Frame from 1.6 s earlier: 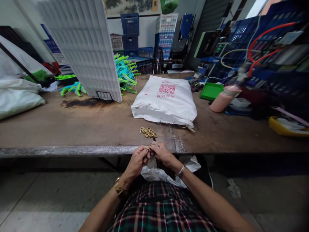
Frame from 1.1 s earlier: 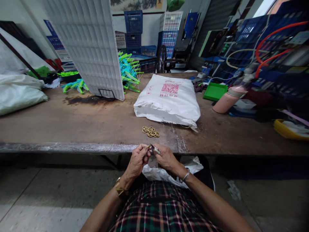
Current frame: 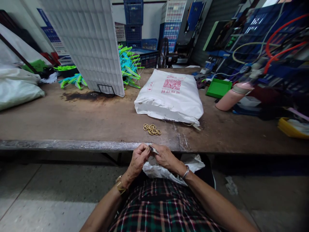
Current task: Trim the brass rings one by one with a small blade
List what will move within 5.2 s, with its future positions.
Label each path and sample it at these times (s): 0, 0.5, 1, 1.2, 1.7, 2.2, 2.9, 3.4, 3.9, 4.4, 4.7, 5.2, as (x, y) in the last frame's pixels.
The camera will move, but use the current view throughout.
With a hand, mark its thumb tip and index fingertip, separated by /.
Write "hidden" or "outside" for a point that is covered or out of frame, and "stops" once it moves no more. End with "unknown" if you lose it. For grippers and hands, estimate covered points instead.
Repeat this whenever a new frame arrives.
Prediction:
small blade with pale handle: (154, 150) (163, 133) (160, 132) (162, 131) (162, 138) (159, 139) (156, 147) (155, 147) (162, 129) (157, 128) (161, 129) (162, 135)
brass ring: (150, 148) (145, 158) (143, 158) (144, 158) hidden hidden hidden hidden hidden hidden hidden hidden
brass ring: hidden hidden hidden hidden (154, 142) (153, 144) (151, 145) (151, 146) (146, 148) (144, 154) hidden hidden
left hand: (149, 149)/(148, 154) (148, 147)/(149, 155) (147, 148)/(147, 151) (147, 147)/(147, 150) (153, 142)/(152, 145) (154, 144)/(154, 149) (153, 144)/(151, 149) (152, 145)/(151, 150) (149, 145)/(150, 152) (146, 146)/(146, 149) (149, 142)/(148, 147) (155, 144)/(158, 143)
right hand: (155, 152)/(151, 153) (162, 135)/(162, 135) (159, 133)/(160, 133) (161, 133)/(161, 134) (155, 143)/(157, 145) (153, 141)/(156, 145) (159, 151)/(155, 150) (158, 150)/(154, 149) (161, 131)/(161, 131) (157, 130)/(157, 131) (160, 131)/(159, 131) (156, 140)/(156, 141)

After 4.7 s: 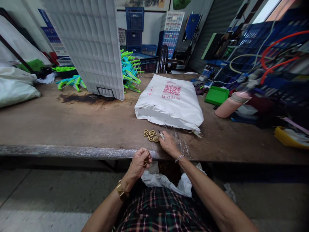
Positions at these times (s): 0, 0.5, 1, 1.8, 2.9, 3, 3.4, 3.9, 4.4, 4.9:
small blade with pale handle: (162, 135) (163, 142) (161, 146) (155, 153) (161, 138) (159, 137) (159, 136) (156, 148) stops
brass ring: hidden (156, 151) (154, 151) (150, 153) (146, 155) (145, 159) (144, 157) hidden hidden hidden
brass ring: hidden (156, 139) (156, 139) (156, 139) (156, 139) (157, 140) (154, 143) (150, 149) stops
left hand: (150, 150)/(149, 155) (156, 152)/(159, 151) (155, 151)/(154, 155) (152, 149)/(151, 153) (149, 149)/(149, 155) (148, 149)/(147, 154) (146, 150)/(146, 153) (150, 148)/(149, 153) stops
right hand: (160, 137)/(159, 138) (157, 148)/(157, 148) (155, 149)/(156, 153) (158, 156)/(154, 156) (160, 140)/(161, 140) (158, 138)/(160, 138) (159, 139)/(159, 139) (151, 148)/(152, 150) (151, 147)/(153, 152) (153, 148)/(154, 153)

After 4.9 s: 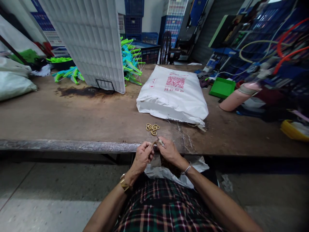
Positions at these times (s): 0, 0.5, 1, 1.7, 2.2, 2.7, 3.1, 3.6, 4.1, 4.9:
small blade with pale handle: (161, 142) (156, 148) (160, 129) (157, 127) (169, 139) (177, 144) (179, 146) (180, 147) (180, 147) (168, 143)
brass ring: (154, 144) (151, 147) (146, 152) (145, 150) hidden hidden hidden hidden hidden hidden
brass ring: hidden hidden hidden hidden (158, 142) (168, 151) (172, 152) (173, 153) (172, 154) (172, 156)
left hand: (154, 145)/(153, 149) (154, 145)/(152, 149) (149, 144)/(149, 148) (147, 142)/(146, 146) (158, 142)/(158, 140) (167, 151)/(165, 154) (176, 153)/(171, 156) (176, 154)/(171, 158) (174, 155)/(170, 159) (173, 158)/(169, 162)
right hand: (157, 143)/(157, 147) (159, 150)/(155, 149) (159, 130)/(157, 128) (156, 129)/(154, 128) (161, 143)/(162, 146) (169, 147)/(170, 152) (173, 148)/(175, 154) (174, 147)/(175, 156) (174, 148)/(172, 153) (173, 148)/(168, 144)

